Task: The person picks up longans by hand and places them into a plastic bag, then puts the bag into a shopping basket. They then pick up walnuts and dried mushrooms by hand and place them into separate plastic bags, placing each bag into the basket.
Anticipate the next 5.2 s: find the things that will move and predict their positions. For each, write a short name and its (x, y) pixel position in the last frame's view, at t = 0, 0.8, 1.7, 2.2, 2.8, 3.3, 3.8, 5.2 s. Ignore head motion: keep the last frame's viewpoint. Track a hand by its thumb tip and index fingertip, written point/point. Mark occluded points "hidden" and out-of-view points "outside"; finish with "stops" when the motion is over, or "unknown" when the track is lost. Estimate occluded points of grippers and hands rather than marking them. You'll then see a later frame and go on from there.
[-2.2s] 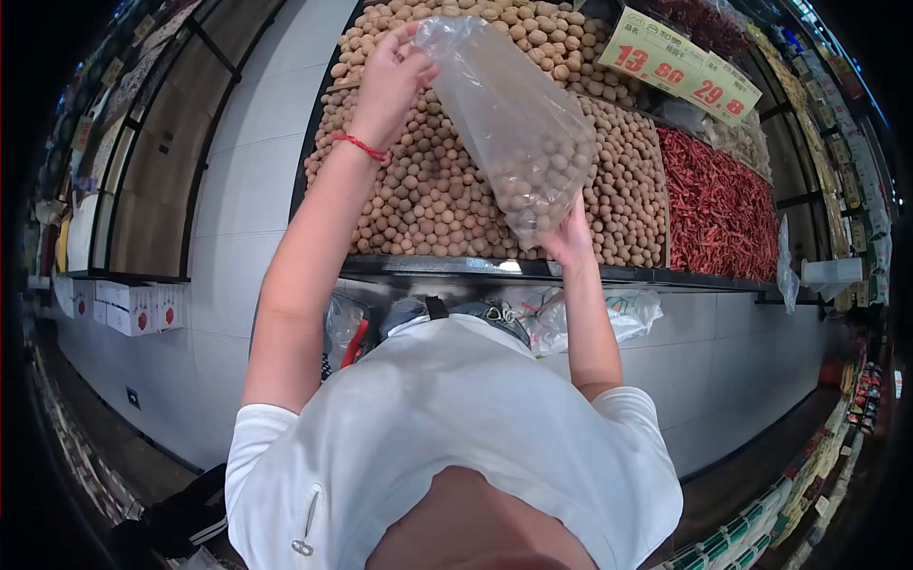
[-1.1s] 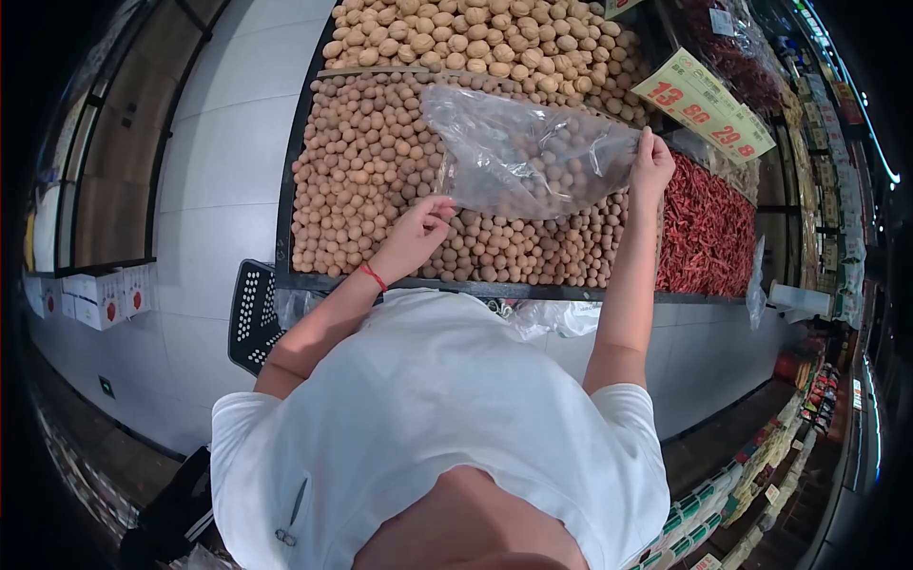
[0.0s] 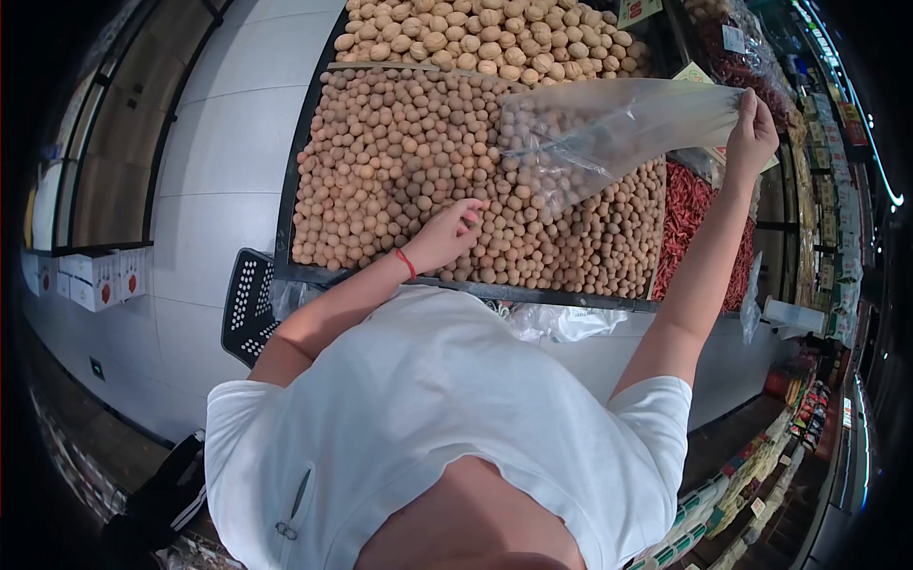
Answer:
clear plastic bag: (606, 131) (658, 165) (700, 169) (707, 179) (659, 242) (649, 259) (650, 253) (702, 288)
left hand: (476, 235)/(481, 208) (549, 184)/(554, 137) (523, 210)/(545, 178) (547, 176)/(559, 153) (547, 110)/(538, 100) (551, 107)/(547, 94) (557, 151)/(567, 126) (535, 232)/(566, 208)
right hand: (748, 95)/(740, 91) (783, 178)/(773, 173) (821, 177)/(813, 167) (833, 198)/(828, 188) (769, 304)/(767, 292) (729, 336)/(726, 321) (726, 335)/(725, 318) (770, 381)/(773, 367)

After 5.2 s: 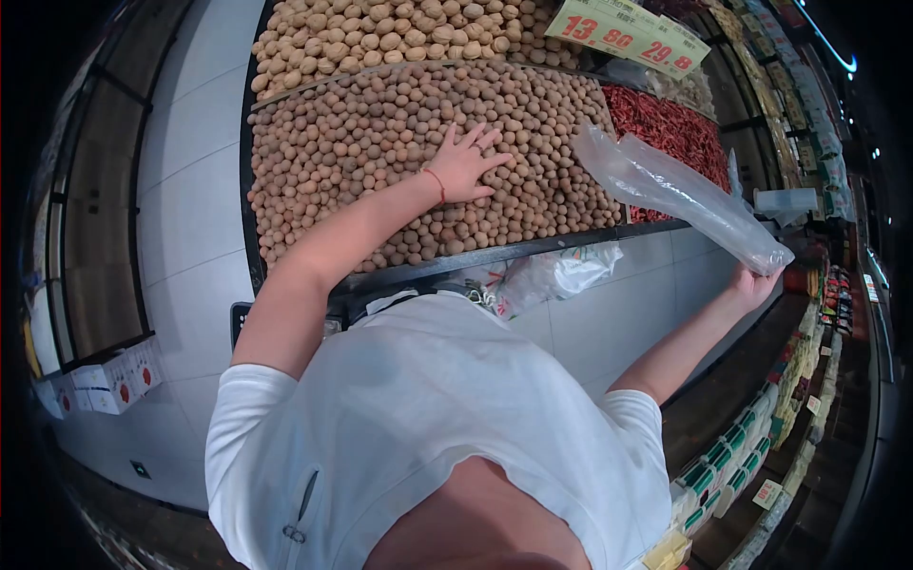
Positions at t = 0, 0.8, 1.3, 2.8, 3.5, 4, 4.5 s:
clear plastic bag: (678, 192) (256, 121) (192, 239) (250, 459) (242, 439) (272, 427) (304, 417)
black shopping basket with red handle: (242, 322) (242, 322) (242, 322) (242, 322) (242, 322) (242, 322) (267, 375)
left hand: (486, 189)/(507, 156) (157, 182)/(152, 165) (131, 284)/(128, 265) (223, 492)/(224, 485) (207, 468)/(205, 460) (235, 442)/(227, 438) (336, 436)/(319, 428)
right hand: (781, 264)/(778, 249) (551, 164)/(583, 141) (535, 168)/(544, 147) (398, 168)/(388, 150) (332, 209)/(319, 189) (321, 218)/(308, 207) (323, 376)/(306, 383)

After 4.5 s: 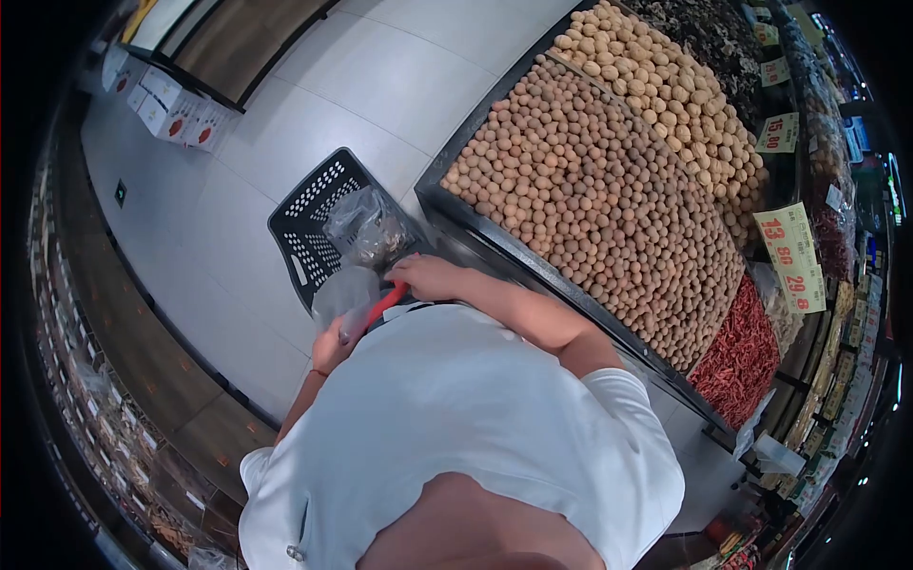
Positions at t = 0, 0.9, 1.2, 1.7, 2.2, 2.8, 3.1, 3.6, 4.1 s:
clear plastic bag: (345, 296) (289, 220) (275, 171) (291, 115) (324, 60) (383, 11) (411, 4) outside outside
black shopping basket with red handle: (347, 235) (324, 170) (332, 133) (350, 94) (380, 55) (431, 15) (457, 6) outside outside
left hand: (357, 337)/(347, 318) (278, 254)/(279, 241) (256, 198)/(255, 192) (271, 135)/(279, 125) (307, 73)/(312, 67) (368, 18)/(370, 15) (394, 9)/(399, 4) outside outside
right hand: (411, 284)/(389, 274) (316, 250)/(324, 246) (292, 214)/(299, 211) (301, 152)/(311, 153) (329, 98)/(339, 99) (388, 43)/(396, 42) (418, 24)/(425, 25) (459, 11)/(466, 12) (504, 13)/(508, 13)

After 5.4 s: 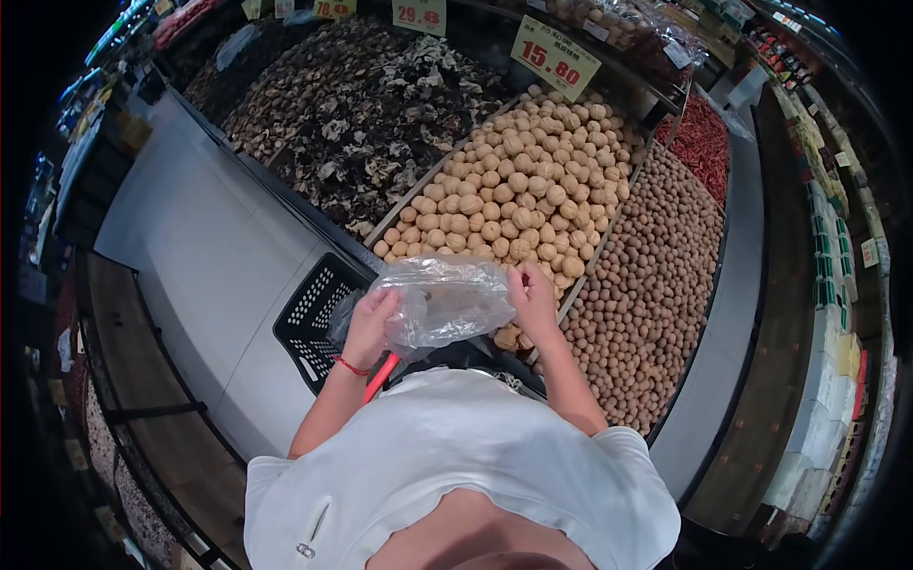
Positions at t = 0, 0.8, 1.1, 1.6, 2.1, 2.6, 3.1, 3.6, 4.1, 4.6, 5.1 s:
clear plastic bag: (445, 301) (428, 334) (425, 324) (426, 313) (409, 300) (424, 278) (441, 289) (460, 292) (446, 297) (444, 300) (463, 301)
walnut: hidden hidden hidden hidden hidden hidden (537, 189) (442, 287) hidden hidden hidden
walnut: hidden hidden hidden hidden hidden hidden hidden hidden (524, 180) (531, 174) (458, 291)
left hand: (393, 292)/(403, 290) (401, 314)/(416, 325) (342, 320)/(368, 286) (350, 314)/(369, 310) (321, 281)/(343, 258) (342, 250)/(370, 229) (367, 255)/(394, 236) (402, 258)/(440, 240) (374, 268)/(406, 244) (374, 272)/(406, 248) (415, 269)/(445, 251)
right hand: (509, 275)/(512, 282) (421, 342)/(413, 328) (438, 355)/(425, 338) (451, 316)/(440, 283) (550, 190)/(560, 165) (535, 196)/(541, 179) (541, 187)/(536, 176) (451, 280)/(438, 270) (514, 194)/(527, 175) (523, 187)/(534, 167) (449, 306)/(443, 287)

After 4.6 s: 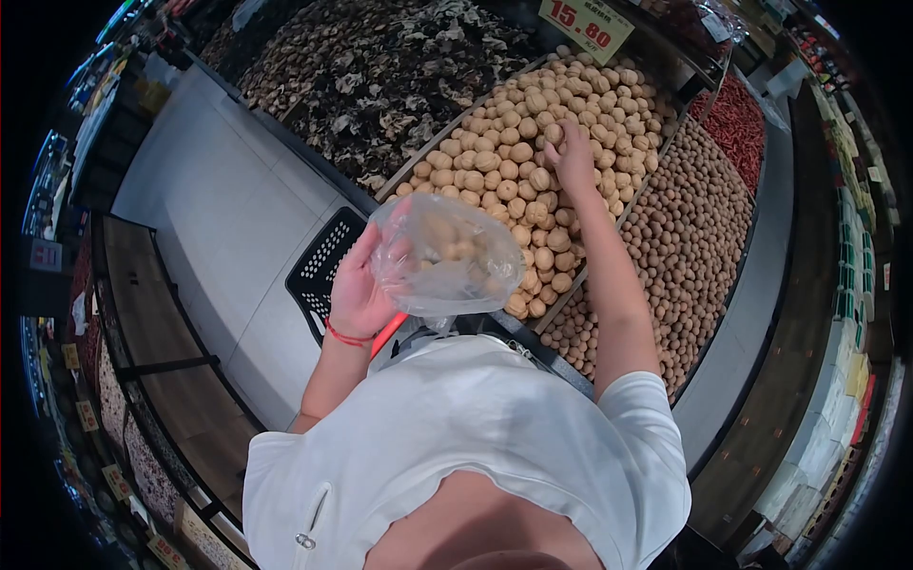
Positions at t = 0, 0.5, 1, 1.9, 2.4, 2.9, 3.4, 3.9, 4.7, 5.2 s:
clear plastic bag: (447, 259) (466, 262) (471, 259) (470, 262) (467, 263) (472, 263) (470, 265) stops
walnut: (553, 134) (466, 251) hidden hidden hidden hidden hidden hidden hidden hidden
walnut: hidden hidden hidden (584, 149) (585, 146) (464, 258) hidden hidden hidden hidden
walnut: hidden hidden hidden hidden hidden hidden hidden (547, 160) (561, 157) (468, 260)
left hand: (372, 227)/(409, 203) (416, 225)/(451, 207) (405, 227)/(437, 207) (406, 232)/(439, 212) (404, 234)/(437, 215) (417, 231)/(450, 212) (411, 235)/(440, 215) (409, 238)/(440, 218) (409, 239)/(439, 219) (416, 236)/(442, 218)
right hand: (544, 147)/(557, 127) (454, 266)/(451, 246) (582, 165)/(607, 140) (576, 159)/(592, 142) (572, 155)/(584, 144) (466, 252)/(463, 249) (535, 180)/(550, 151) (535, 180)/(546, 150) (553, 157)/(567, 146) (486, 264)/(479, 245)

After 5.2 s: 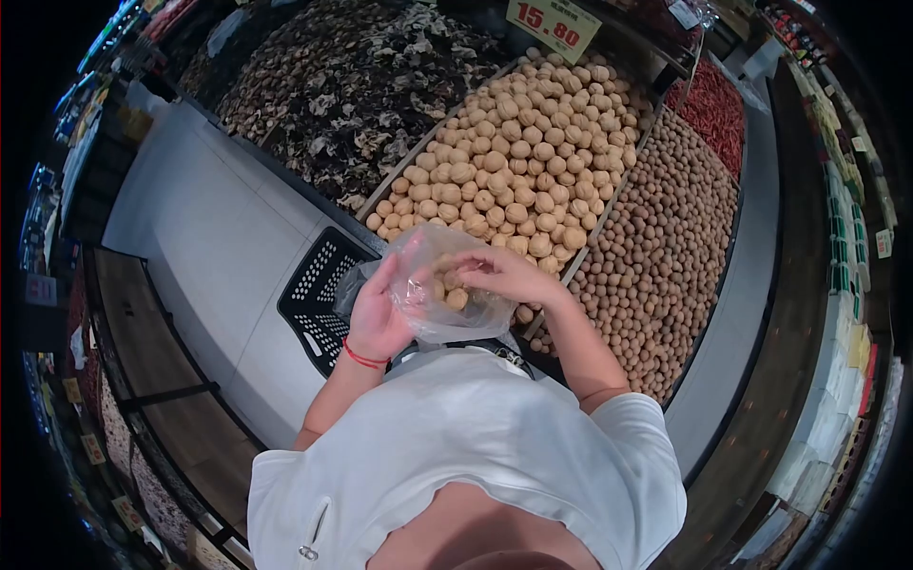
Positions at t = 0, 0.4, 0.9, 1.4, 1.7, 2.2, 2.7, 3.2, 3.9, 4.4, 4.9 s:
walnut: hidden (585, 190) (582, 186) (452, 277) hidden hidden hidden hidden hidden hidden hidden
walnut: hidden hidden hidden hidden (544, 203) (543, 199) (542, 198) (453, 281) (451, 282) hidden hidden
walnut: hidden hidden hidden hidden hidden hidden hidden (555, 217) (551, 218) (458, 282) (453, 283)
right hand: (466, 277)/(458, 258) (581, 201)/(600, 181) (573, 195)/(586, 180) (468, 281)/(461, 254) (542, 222)/(555, 186) (535, 218)/(543, 189) (530, 211)/(536, 188) (518, 247)/(523, 223) (546, 229)/(555, 208) (465, 298)/(462, 274) (521, 253)/(526, 229)

